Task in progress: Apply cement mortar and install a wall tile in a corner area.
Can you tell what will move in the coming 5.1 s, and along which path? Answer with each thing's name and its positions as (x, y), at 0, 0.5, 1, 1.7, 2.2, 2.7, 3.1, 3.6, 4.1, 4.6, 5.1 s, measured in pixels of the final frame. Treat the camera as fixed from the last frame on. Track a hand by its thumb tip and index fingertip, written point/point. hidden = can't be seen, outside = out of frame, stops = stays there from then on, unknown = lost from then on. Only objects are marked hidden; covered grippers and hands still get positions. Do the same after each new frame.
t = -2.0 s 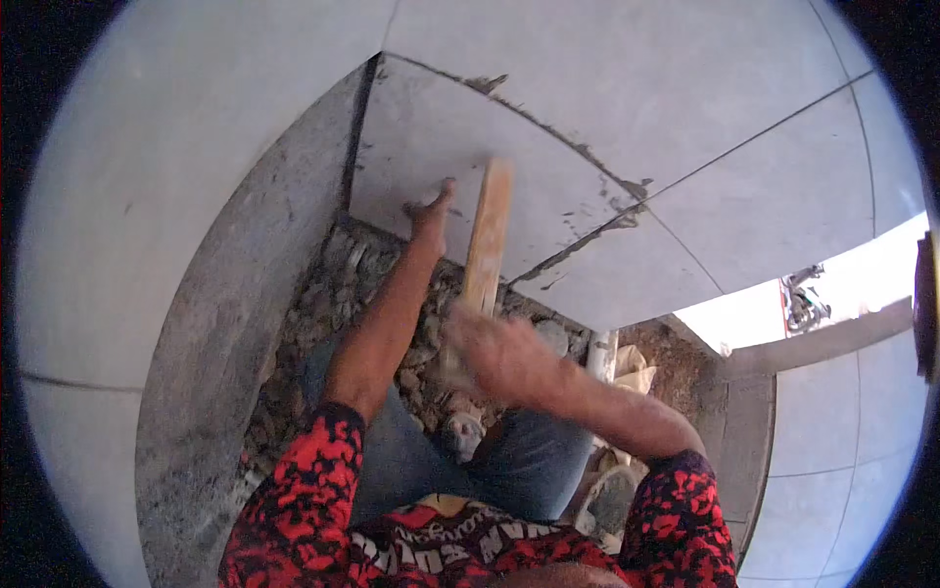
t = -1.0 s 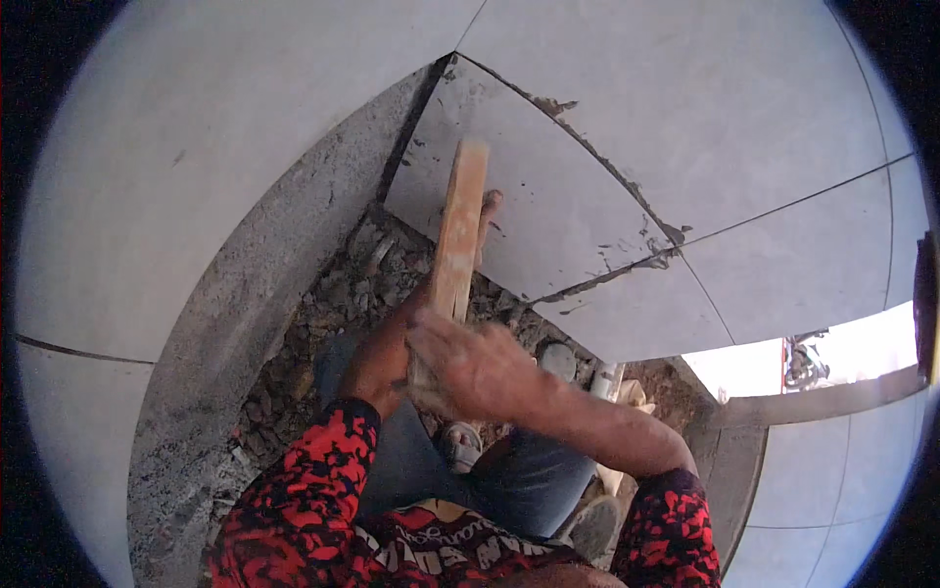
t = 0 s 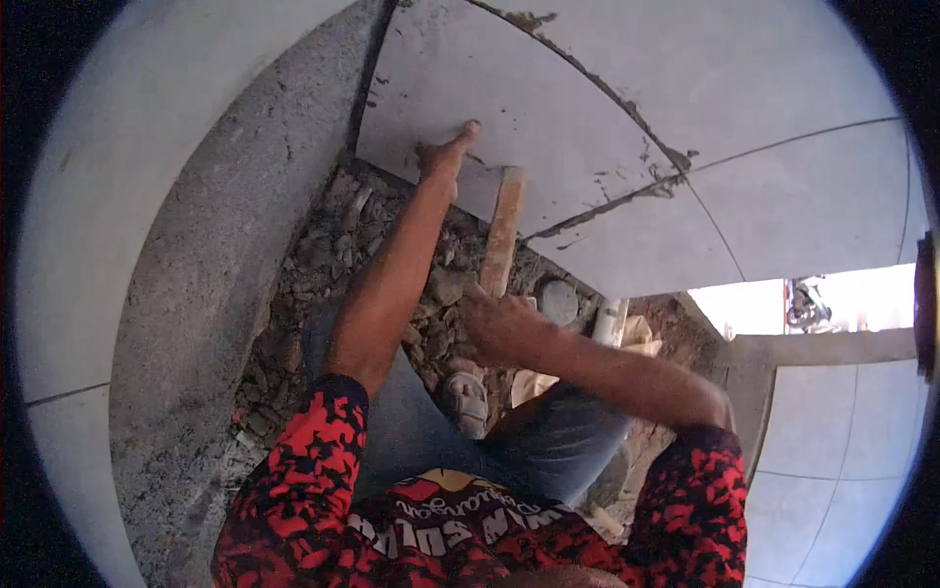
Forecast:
hammer with wooden handle: (496, 265) (474, 275) (453, 280) (463, 251) (442, 256) (406, 256) (442, 264) (426, 318) (410, 329) (411, 329) (390, 297)
left hand: (476, 126)/(439, 137) (462, 124)/(404, 124) (471, 123)/(426, 118) (469, 124)/(415, 128) (463, 121)/(415, 128) (455, 112)/(426, 125) (453, 109)/(428, 118) (437, 106)/(412, 116) (434, 108)/(404, 117) (445, 127)/(388, 124) (454, 71)/(432, 66)
right hand: (469, 355)/(464, 315) (456, 351)/(454, 329) (440, 344)/(437, 325) (454, 343)/(445, 312) (435, 339)/(430, 315) (409, 337)/(396, 314) (434, 339)/(425, 322) (425, 385)/(418, 366) (414, 386)/(407, 373) (419, 364)/(429, 341) (379, 349)/(387, 318)

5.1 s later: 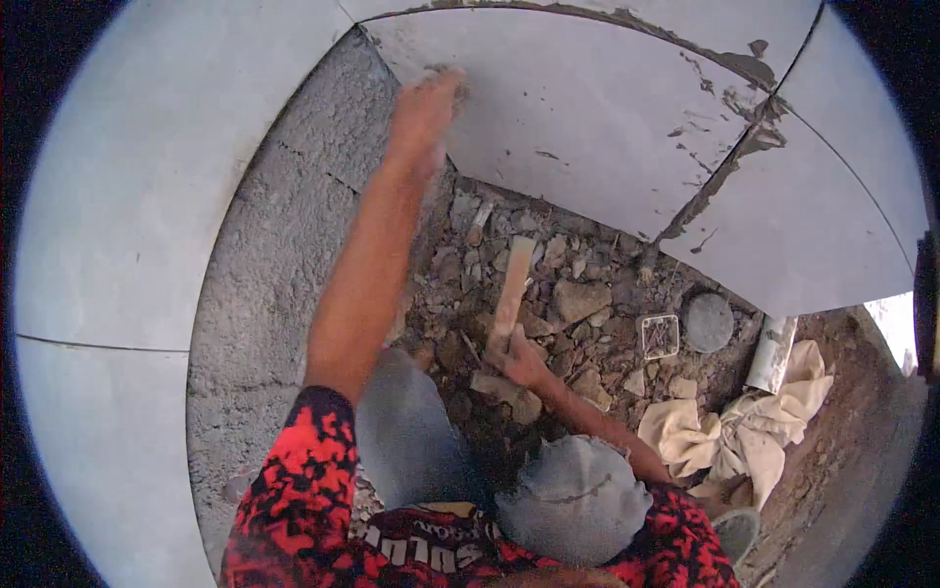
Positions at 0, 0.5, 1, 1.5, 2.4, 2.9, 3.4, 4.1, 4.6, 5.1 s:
hammer with wooden handle: (508, 312) (463, 265) (438, 248) (426, 252) (460, 255) (518, 300) (518, 251) (513, 226) (468, 198) (483, 198)
left hand: (460, 76)/(455, 78) (441, 56)/(449, 60) (461, 67)/(466, 70) (463, 76)/(465, 79) (459, 74)/(463, 72) (445, 71)/(454, 69) (440, 77)/(449, 76) (443, 78)/(454, 73) (411, 87)/(434, 84) (402, 89)/(435, 87)
right hand: (490, 363)/(507, 332) (473, 290)/(472, 267) (445, 267)/(452, 243) (428, 270)/(434, 235) (456, 293)/(474, 257) (517, 344)/(530, 316) (499, 307)/(513, 272) (491, 303)/(505, 251) (457, 286)/(462, 224) (483, 254)/(495, 207)

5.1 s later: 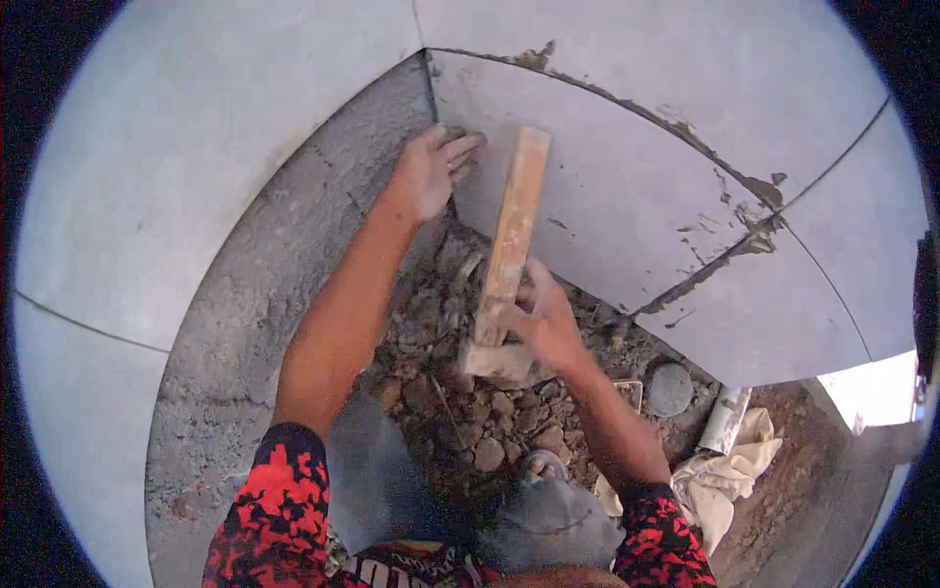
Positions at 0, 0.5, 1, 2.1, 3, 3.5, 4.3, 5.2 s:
hammer with wooden handle: (508, 257) (545, 292) (537, 317) (497, 313) (513, 351) (521, 396) stops
left hand: (443, 128)/(471, 134) (464, 144)/(467, 142) (488, 153)/(484, 140) (510, 160)/(521, 157) (507, 173)/(509, 169) (581, 130)/(500, 112) (478, 91)/(454, 84) (560, 121)/(515, 63)
right hand: (494, 308)/(509, 265) (508, 352)/(531, 314) (518, 364)/(536, 326) (477, 344)/(478, 323) (516, 393)/(525, 367) (570, 423)/(567, 413) (700, 414)/(706, 391) (663, 377)/(669, 363)

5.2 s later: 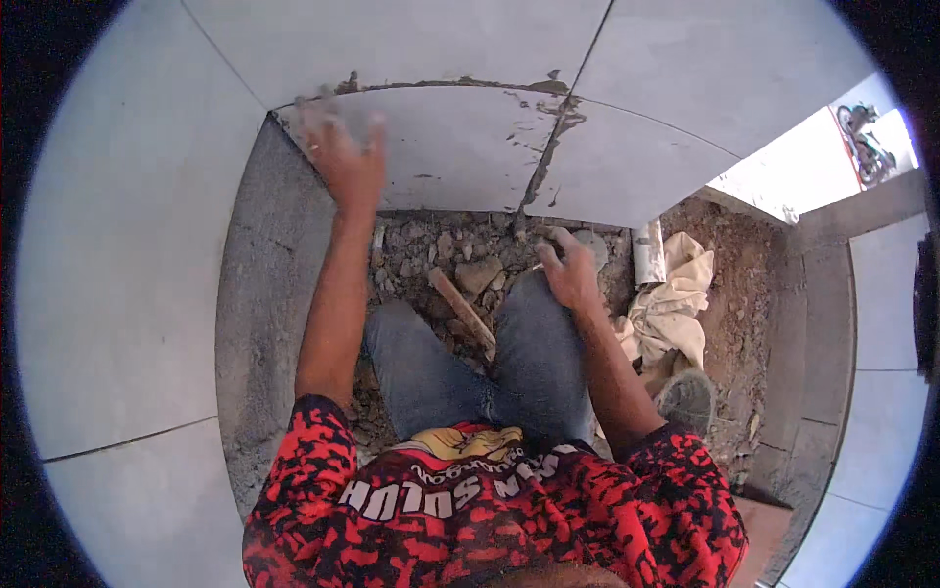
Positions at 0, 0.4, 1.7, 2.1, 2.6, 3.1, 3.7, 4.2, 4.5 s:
hammer with wooden handle: (466, 312) (466, 312) (473, 289) (403, 309) (401, 276) (387, 276) (389, 277) (426, 264) (432, 264)
left hand: (381, 117)/(333, 94) (459, 112)/(448, 64) (375, 102)/(344, 104) (367, 71)/(349, 102) (365, 72)/(349, 103) (376, 68)/(354, 84) (359, 66)/(354, 82) (372, 67)/(358, 82) (379, 71)/(359, 83)
right hand: (544, 245)/(546, 233) (550, 249)/(554, 236) (476, 340)/(467, 334) (423, 326)/(416, 320) (406, 300)/(404, 303) (399, 308)/(401, 308) (404, 317)/(397, 304) (424, 303)/(422, 296) (431, 304)/(427, 293)

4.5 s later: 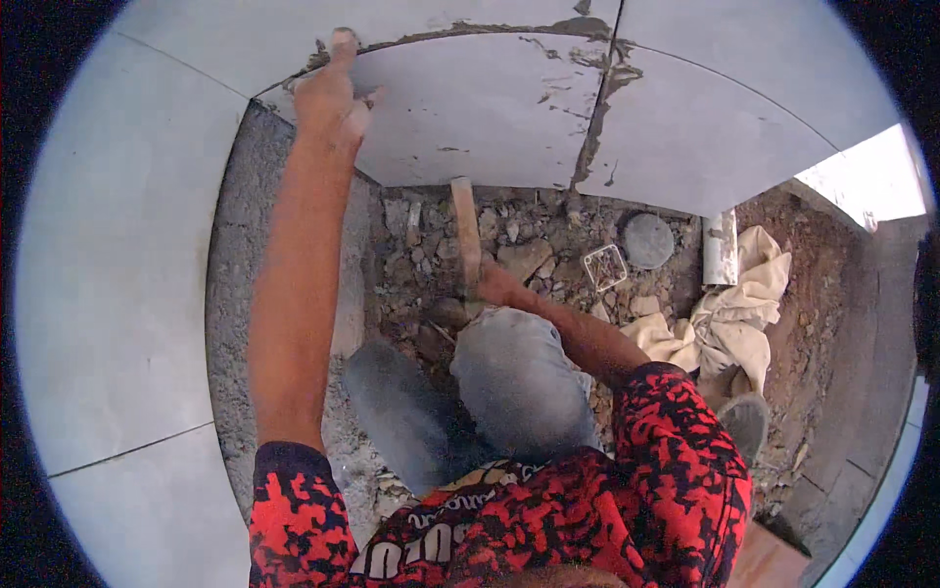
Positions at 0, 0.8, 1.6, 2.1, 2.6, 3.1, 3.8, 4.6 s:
hammer with wooden handle: (470, 247) (460, 271) (450, 282) (472, 310) stops
left hand: (361, 34)/(350, 51) (360, 28)/(348, 36) (349, 29)/(343, 45) (370, 85)/(338, 107) (326, 84)/(297, 117) (332, 82)/(303, 109) (330, 85)/(300, 106) (351, 80)/(305, 96)
right hand: (468, 291)/(466, 278) (470, 304)/(474, 295) (460, 309)/(463, 292) (563, 228)/(572, 202) (582, 64)/outside (600, 69)/(661, 1) (638, 76)/(669, 18) (519, 157)/(527, 124)

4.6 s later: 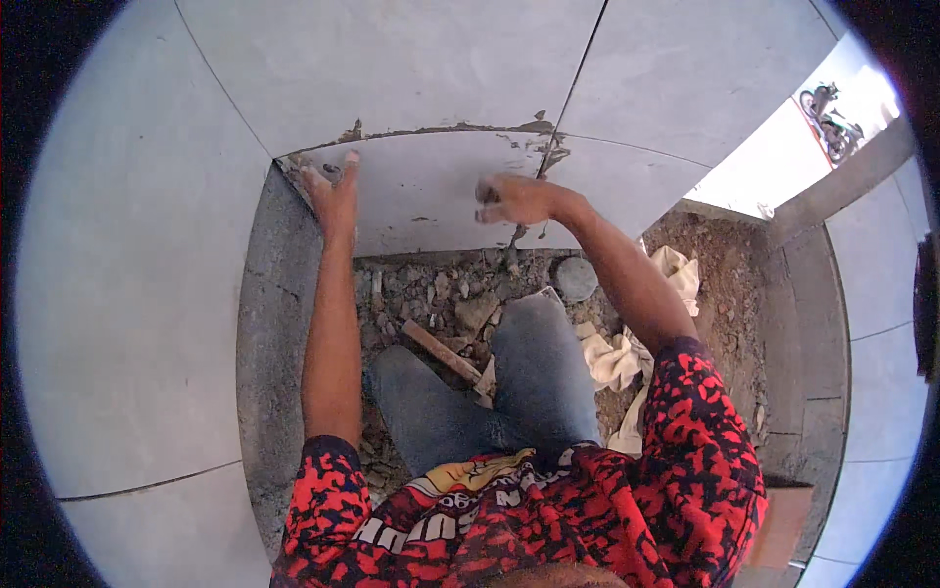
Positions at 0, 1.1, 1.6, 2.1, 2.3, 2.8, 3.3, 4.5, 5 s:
mortar trowel: hidden hidden (689, 444) (689, 444) (689, 444) (689, 450) (717, 458) (523, 293) (512, 295)
left hand: (355, 156)/(306, 166) (343, 161)/(296, 178) (430, 302)/(400, 304) (434, 342)/(433, 343) (433, 344)/(443, 346) (450, 340)/(444, 341) (452, 336)/(443, 336) (428, 347)/(409, 332) (424, 340)/(405, 326)
right hand: (485, 217)/(486, 194) (436, 295)/(435, 271) (517, 229)/(524, 208) (605, 372)/(614, 367) (581, 392)/(584, 377) (695, 453)/(701, 444) (714, 451)/(721, 438) (535, 307)/(538, 299) (523, 316)/(522, 317)

